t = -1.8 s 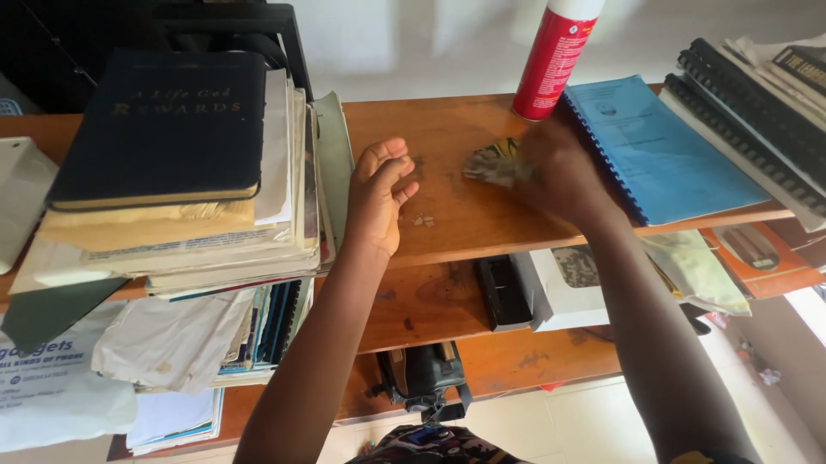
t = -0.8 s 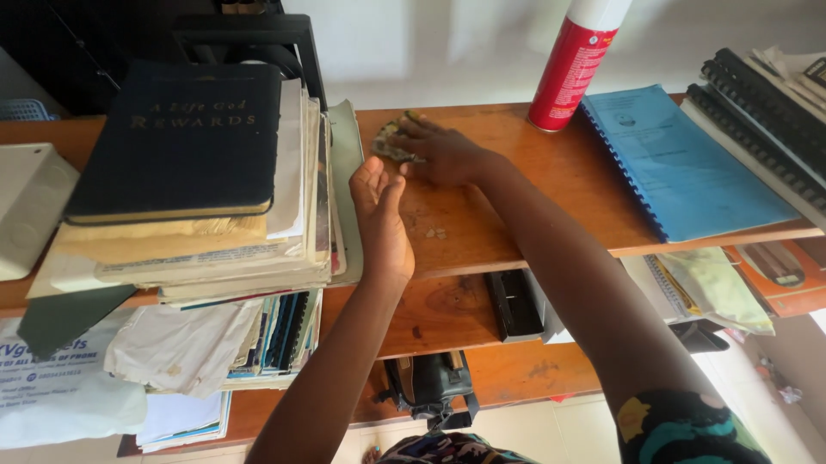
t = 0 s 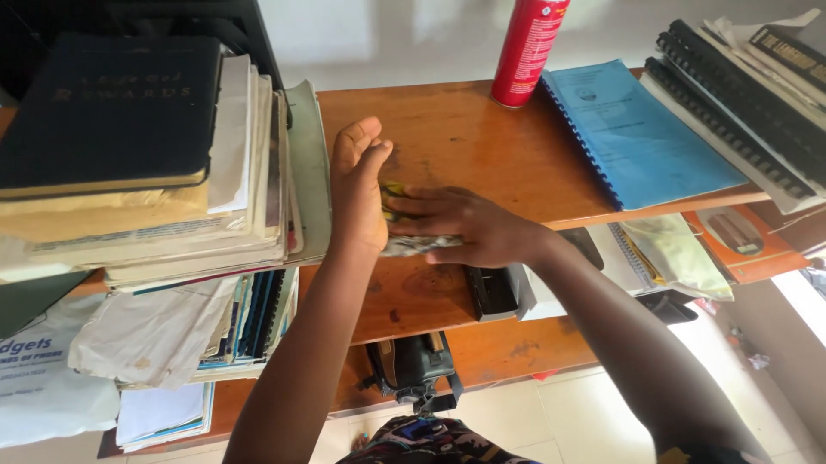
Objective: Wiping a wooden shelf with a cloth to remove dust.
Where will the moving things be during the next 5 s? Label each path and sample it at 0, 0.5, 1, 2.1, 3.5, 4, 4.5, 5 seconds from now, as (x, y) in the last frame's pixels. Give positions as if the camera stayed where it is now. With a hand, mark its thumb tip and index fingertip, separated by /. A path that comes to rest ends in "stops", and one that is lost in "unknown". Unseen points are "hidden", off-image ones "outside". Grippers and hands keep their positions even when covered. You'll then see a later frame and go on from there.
yellow and black patterned cloth: (416, 224) (498, 170) (424, 124) (502, 161) (549, 226) (454, 246) (496, 233) (526, 200)
left hand: (384, 143)/(375, 120) (421, 194)/(409, 170) (423, 197)/(407, 163) (400, 201)/(400, 148) (398, 201)/(398, 151) (407, 195)/(400, 152) (408, 196)/(401, 154) (424, 188)/(401, 155)
right hand: (424, 266)/(394, 233) (500, 203)/(493, 166) (430, 153)/(418, 119) (505, 188)/(496, 156) (530, 243)/(537, 224) (437, 268)/(449, 247) (461, 260)/(488, 231) (539, 219)/(535, 196)

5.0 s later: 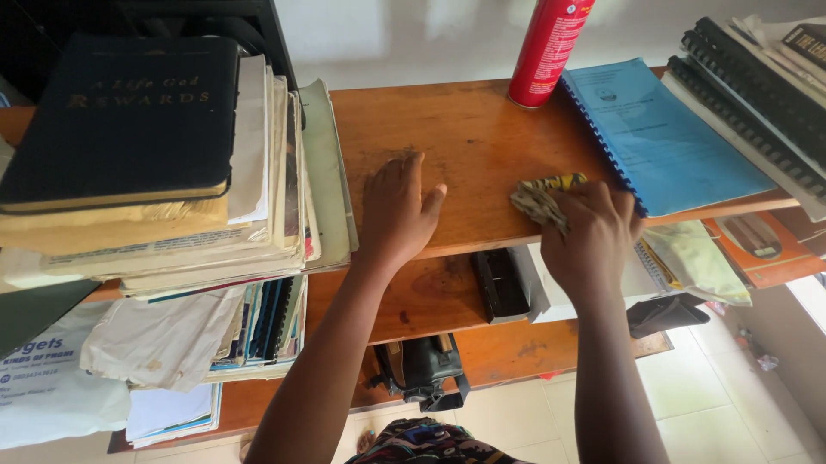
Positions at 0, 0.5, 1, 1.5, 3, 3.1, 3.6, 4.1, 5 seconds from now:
yellow and black patterned cloth: (546, 201) (453, 182) (503, 209) (456, 143) (383, 149) (407, 169) (419, 231) (499, 212) (452, 126)
left hand: (441, 188)/(417, 154) (444, 166)/(411, 150) (445, 170)/(410, 155) (440, 194)/(419, 171) (417, 180)/(393, 144) (414, 180)/(390, 145) (403, 180)/(394, 160) (415, 198)/(401, 167) (443, 188)/(416, 163)
right hand: (559, 220)/(555, 196) (463, 213)/(442, 186) (524, 245)/(496, 215) (468, 172)/(444, 138) (404, 190)/(385, 174) (409, 202)/(376, 181) (431, 256)/(399, 244) (526, 247)/(493, 228) (472, 150)/(443, 123)

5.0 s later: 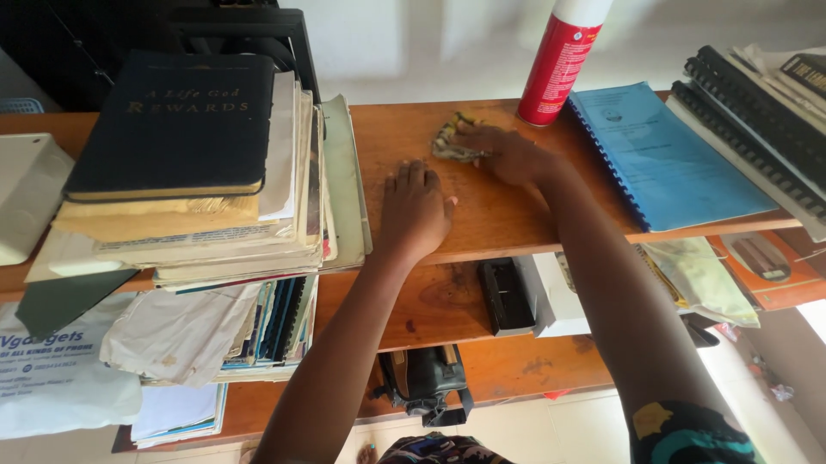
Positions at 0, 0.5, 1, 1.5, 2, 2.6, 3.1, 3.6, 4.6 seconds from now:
yellow and black patterned cloth: (462, 139) (503, 189) (499, 151) (454, 154) (493, 183) (482, 134) (471, 159) (523, 189) (462, 167)
left hand: (452, 197)/(427, 173) (451, 198)/(425, 170) (451, 198)/(424, 170) (452, 199)/(412, 144) (457, 203)/(420, 159) stops
right hand: (480, 163)/(453, 137) (526, 217)/(492, 183) (518, 177)/(491, 145) (464, 184)/(432, 159) (515, 211)/(480, 187) (496, 160)/(470, 134) (495, 185)/(462, 164) (541, 226)/(507, 197) (478, 195)/(449, 173)

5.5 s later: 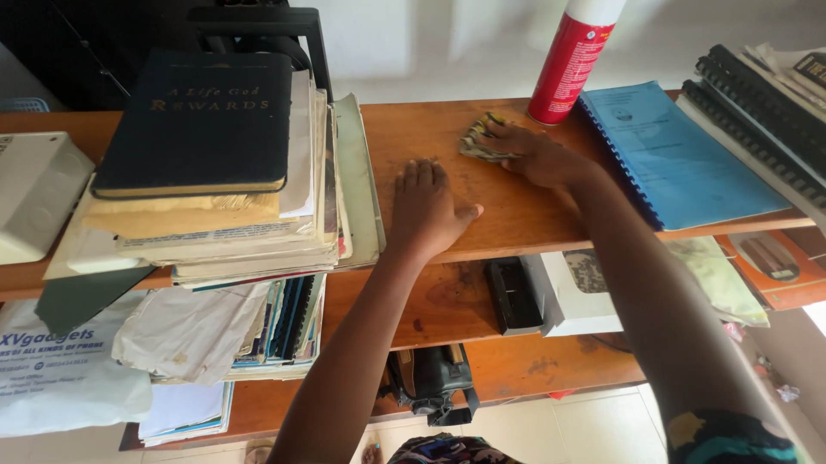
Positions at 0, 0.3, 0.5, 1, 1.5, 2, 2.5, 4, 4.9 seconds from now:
yellow and black patterned cloth: (489, 138) (459, 145) (465, 164) (493, 147) (435, 114) (425, 135) (435, 194) (519, 168) (511, 177)
left hand: (479, 208)/(432, 161) (479, 207)/(430, 157) (477, 209)/(429, 155) (478, 209)/(431, 162) (472, 206)/(433, 163) (432, 149)/(405, 122) (446, 122)/(421, 120) (427, 158)/(418, 130) (447, 170)/(435, 146)
right hand: (504, 165)/(478, 142) (475, 177)/(447, 150) (478, 196)/(448, 172) (512, 176)/(481, 149) (451, 141)/(423, 118) (402, 173)/(390, 143) (447, 223)/(412, 207) (526, 202)/(506, 172) (516, 213)/(495, 181)

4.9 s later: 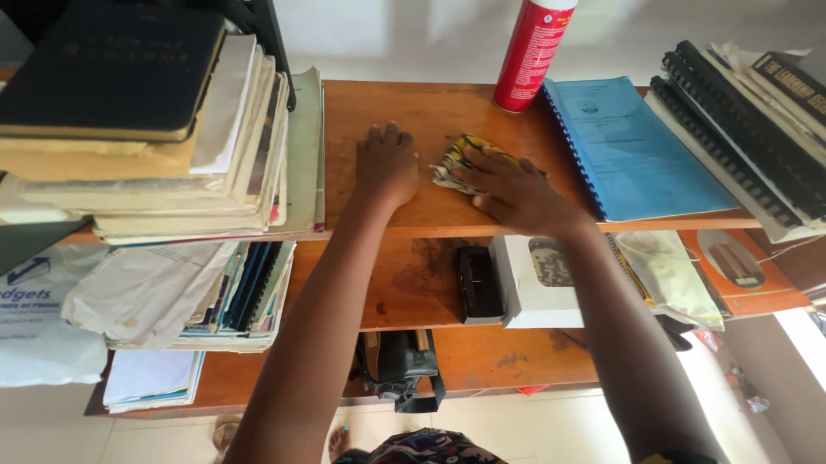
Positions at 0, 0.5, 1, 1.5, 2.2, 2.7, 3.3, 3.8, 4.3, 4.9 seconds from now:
yellow and black patterned cloth: (471, 166) (492, 150) (454, 186) (491, 169) (485, 211) (488, 175) (481, 215) (487, 179) (441, 206) (495, 227)
left hand: (413, 156)/(403, 131) (411, 181)/(396, 156) (406, 196)/(387, 166) (404, 203)/(386, 173) (401, 204)/(388, 176) (404, 204)/(393, 184) (387, 191)/(393, 167) (387, 192)/(396, 167) (380, 195)/(394, 167) (388, 192)/(396, 170)
right hand: (473, 203)/(455, 169) (484, 182)/(481, 148) (459, 225)/(442, 191) (496, 200)/(487, 174) (484, 254)/(467, 221) (487, 207)/(477, 179) (482, 264)/(461, 226) (481, 211)/(472, 183) (438, 248)/(423, 213) (490, 258)/(474, 246)

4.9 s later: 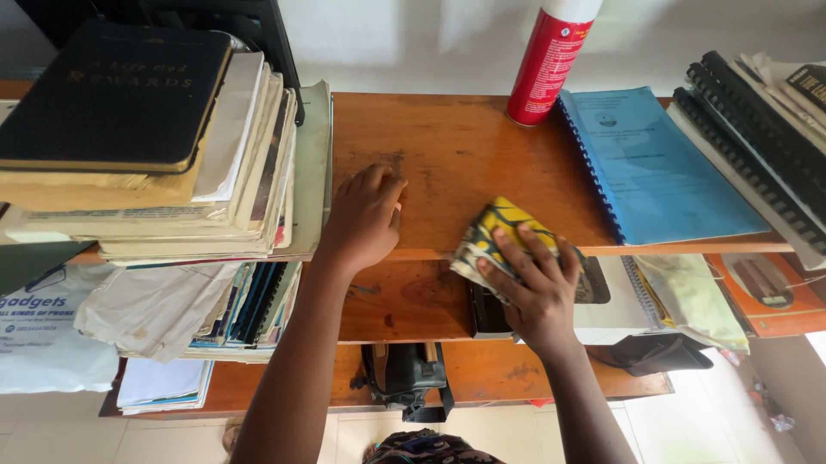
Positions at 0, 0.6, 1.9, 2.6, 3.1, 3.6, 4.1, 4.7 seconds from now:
yellow and black patterned cloth: (502, 247) (522, 263) (563, 263) (470, 265) (499, 271) (554, 259) (514, 254) (405, 260)
left hand: (392, 209)/(400, 187) (392, 208)/(400, 186) (391, 216)/(397, 187) (391, 212)/(398, 188) (394, 212)/(400, 190) (393, 214)/(398, 195) (410, 206)/(399, 190) (387, 190)/(380, 179)
right hand: (497, 279)/(480, 267) (500, 272)/(499, 263) (543, 275)/(542, 270) (441, 275)/(464, 261) (484, 283)/(483, 278) (528, 278)/(544, 260) (500, 270)/(514, 254) (397, 286)/(395, 261)

